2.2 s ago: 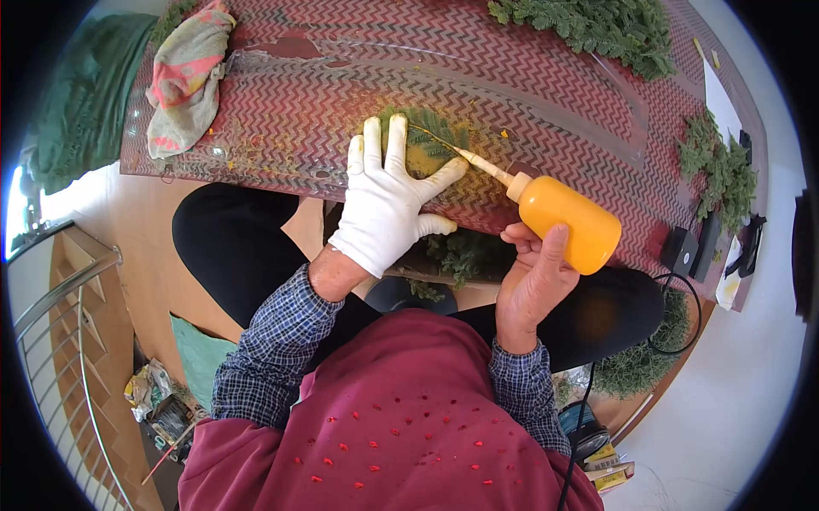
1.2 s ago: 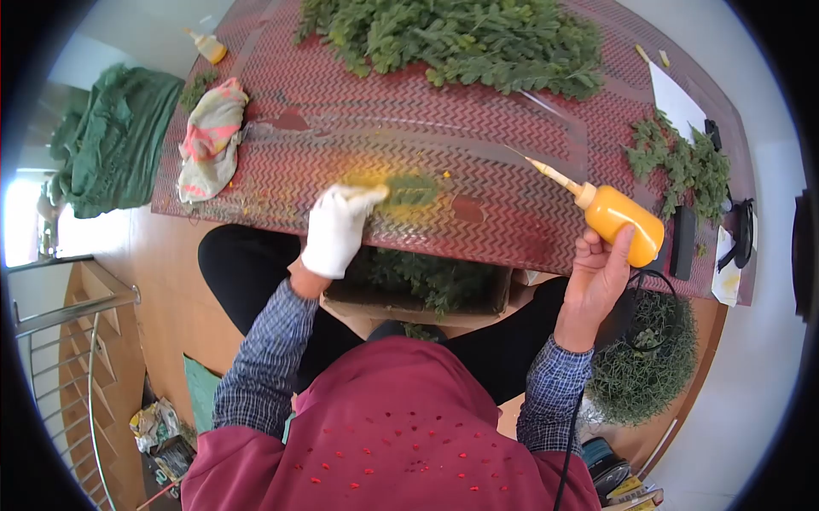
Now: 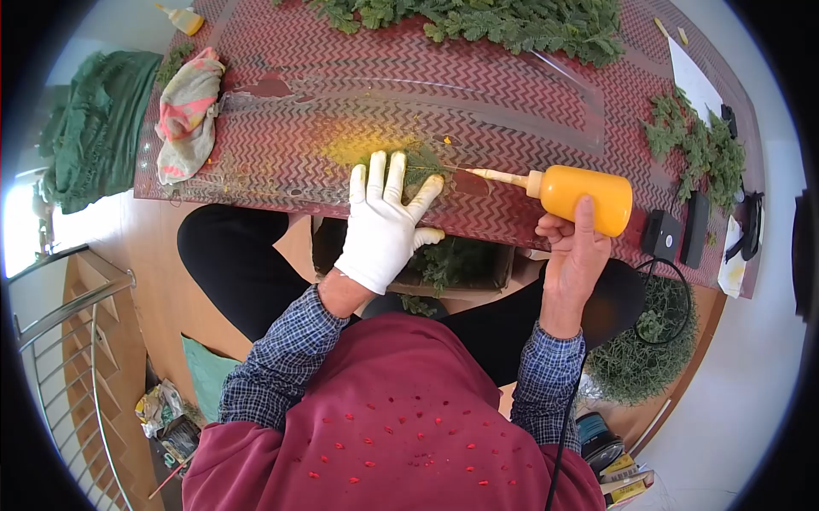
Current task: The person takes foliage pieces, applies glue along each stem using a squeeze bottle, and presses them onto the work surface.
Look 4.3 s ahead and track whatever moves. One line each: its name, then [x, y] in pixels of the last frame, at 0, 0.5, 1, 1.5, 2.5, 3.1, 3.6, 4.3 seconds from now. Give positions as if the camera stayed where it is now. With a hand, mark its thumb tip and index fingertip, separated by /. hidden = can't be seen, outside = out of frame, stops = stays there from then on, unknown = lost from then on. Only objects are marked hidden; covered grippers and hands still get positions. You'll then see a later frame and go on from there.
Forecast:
yellow squeeze glue bottle: [582, 198] [565, 194] [574, 196] [600, 202] [629, 209] [610, 202] [567, 189] [524, 189]
left hand: [436, 234]/[438, 177] [437, 232]/[437, 177] [437, 232]/[438, 179] [385, 187]/[425, 158] [463, 41]/[452, 34] [345, 168]/[338, 158] [412, 224]/[399, 165] [402, 218]/[397, 162]
right hand: [589, 200]/[576, 191] [567, 193]/[560, 184] [578, 194]/[569, 185] [614, 205]/[598, 192] [648, 217]/[629, 198] [632, 210]/[610, 192] [589, 193]/[564, 175] [541, 189]/[520, 179]

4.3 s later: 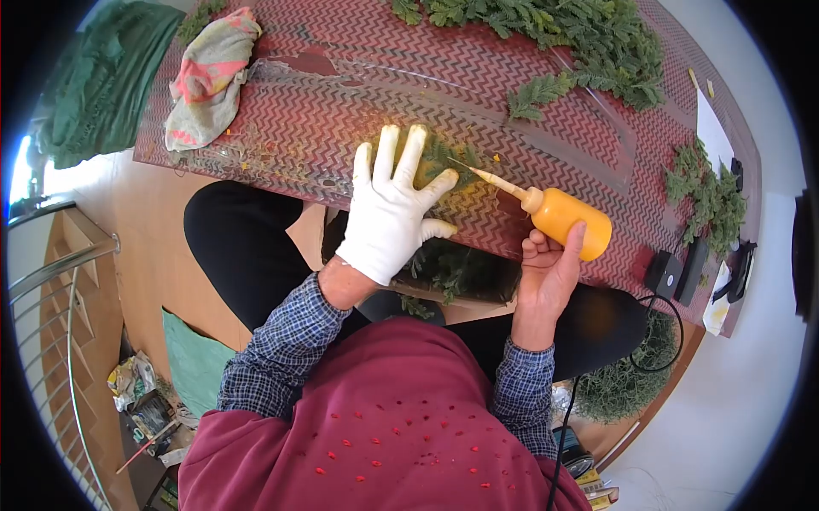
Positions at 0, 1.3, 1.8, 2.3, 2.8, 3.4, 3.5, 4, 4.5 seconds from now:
yellow squeeze glue bottle: [568, 222] [544, 196] [553, 203] [574, 213] [586, 219] [596, 231] [598, 233] [596, 237] [585, 208]
green foliage sprig: [443, 160] [440, 153] [449, 152] [454, 152] [454, 153] [454, 155] [459, 154] [455, 160] [454, 162]
left hand: [446, 230]/[452, 173] [446, 216]/[452, 166] [441, 224]/[460, 170] [447, 224]/[470, 174] unknown
right hand: [586, 226]/[564, 211] [551, 195]/[539, 187] [556, 200]/[547, 192] [580, 213]/[569, 204] [591, 218]/[582, 209] [607, 231]/[593, 221] [610, 234]/[596, 222] [609, 240]/[594, 225] [597, 212]/[583, 199]

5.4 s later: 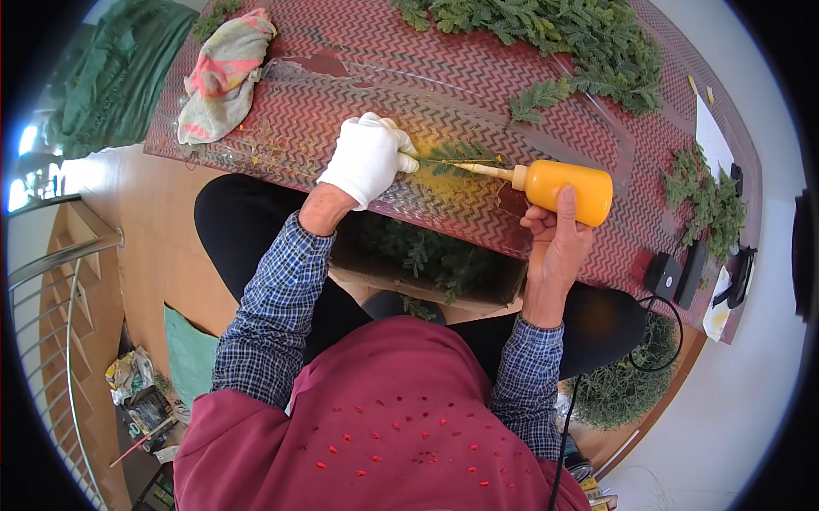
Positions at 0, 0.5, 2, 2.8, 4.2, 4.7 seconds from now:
yellow squeeze glue bottle: [605, 208] [616, 211] [648, 235] [564, 238] [604, 242] [601, 236]
green foliage sprig: [457, 158] [459, 176] hidden hidden hidden hidden
green foliage sprig: [540, 98] [540, 98] [440, 170] [439, 168] [451, 166] [473, 160]
left hand: [408, 164]/[405, 153] [416, 195]/[408, 184] [398, 130]/[386, 137] [443, 236]/[458, 186] [426, 164]/[421, 154] [454, 181]/[454, 142]

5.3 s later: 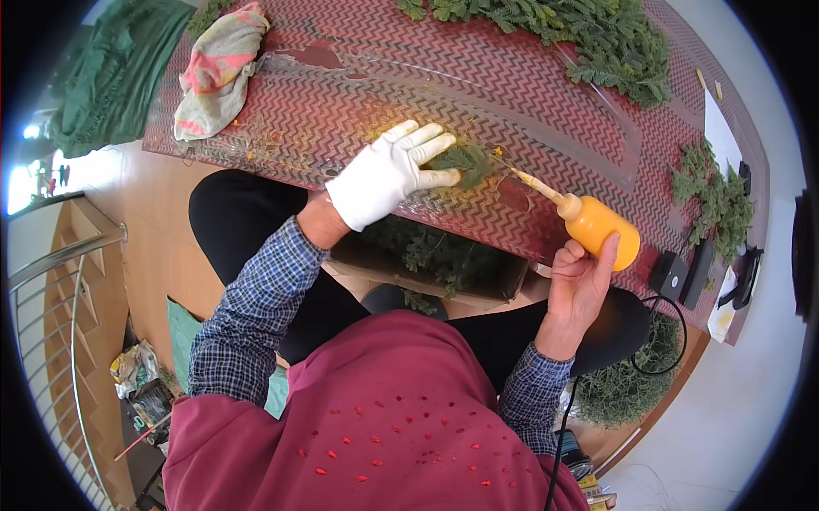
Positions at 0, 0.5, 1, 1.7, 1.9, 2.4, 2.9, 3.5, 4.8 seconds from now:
yellow squeeze glue bottle: [600, 231] [604, 231] [602, 235] [557, 236] [554, 226] [567, 241] [584, 258] [594, 266] [687, 266]
green foliage sprig: [461, 164] [453, 187] [459, 182] [454, 176] [453, 174] [457, 175] [463, 177] hidden hidden
left hand: [410, 179]/[459, 174] [395, 175]/[437, 161] [461, 249]/[479, 199] unknown
right hand: [619, 238]/[605, 220] [622, 238]/[608, 220] [620, 243]/[603, 223] [564, 239]/[553, 226] [556, 227]/[550, 215] [567, 241]/[563, 229] [586, 258]/[579, 245] [598, 267]/[590, 255] [699, 281]/[691, 257]

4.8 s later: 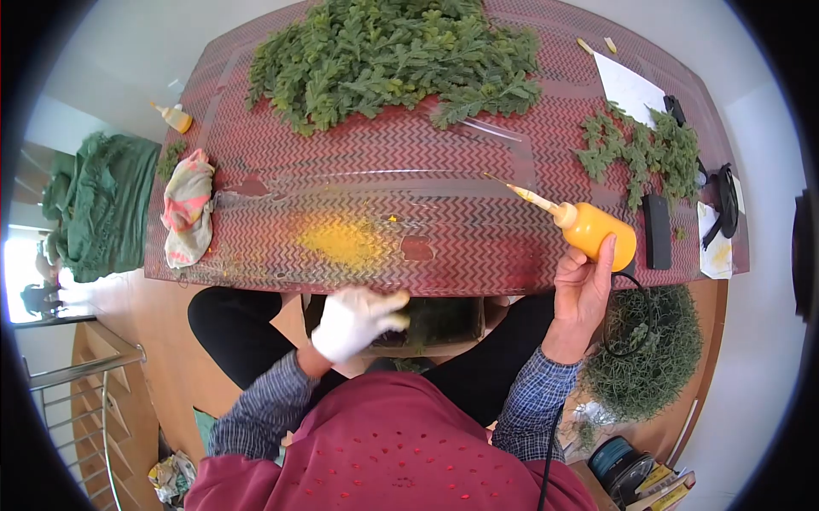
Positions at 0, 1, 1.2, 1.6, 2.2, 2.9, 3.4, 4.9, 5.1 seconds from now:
yellow squeeze glue bottle: [596, 234] [576, 231] [560, 229] [470, 232] [414, 232] [455, 241] [476, 242] stops
green foliage sprig: hidden [364, 253] [350, 247] [346, 246] [344, 247] [351, 242] stops
left hand: [397, 311]/[403, 289] [330, 254]/[327, 253] [312, 245]/[305, 242] [377, 292]/[354, 247] [375, 294]/[355, 248] [377, 300]/[366, 250] stops
right hand: [615, 240]/[599, 222] [594, 232]/[576, 218] [578, 229]/[560, 216] [477, 232]/[466, 222] [412, 229]/[412, 226] [453, 238]/[454, 232] [477, 238]/[475, 232] stops

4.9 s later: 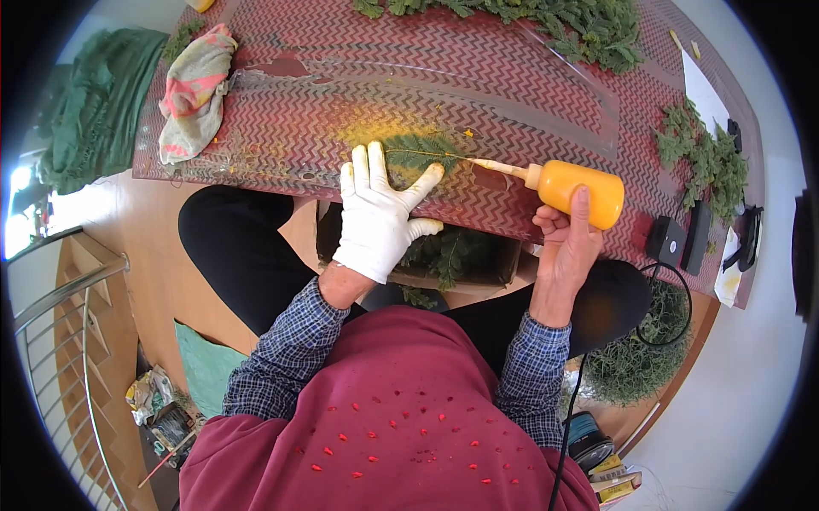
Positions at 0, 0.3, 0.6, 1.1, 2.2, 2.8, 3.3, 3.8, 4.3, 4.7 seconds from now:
yellow squeeze glue bottle: [578, 193] [574, 191] [588, 198] [609, 206] [681, 228] [666, 217] [597, 194] [521, 182] [533, 182] [552, 182]
green foliage sprig: hidden hidden hidden hidden hidden [428, 160] [415, 163] [409, 160] [409, 157] hidden
right hand: [585, 191]/[575, 182] [582, 189]/[572, 180] [595, 194]/[586, 185] [619, 204]/[605, 193] [696, 242]/[682, 215] [683, 230]/[668, 206] [619, 202]/[595, 179] [530, 180]/[516, 173] [537, 178]/[527, 173] [558, 179]/[549, 174]

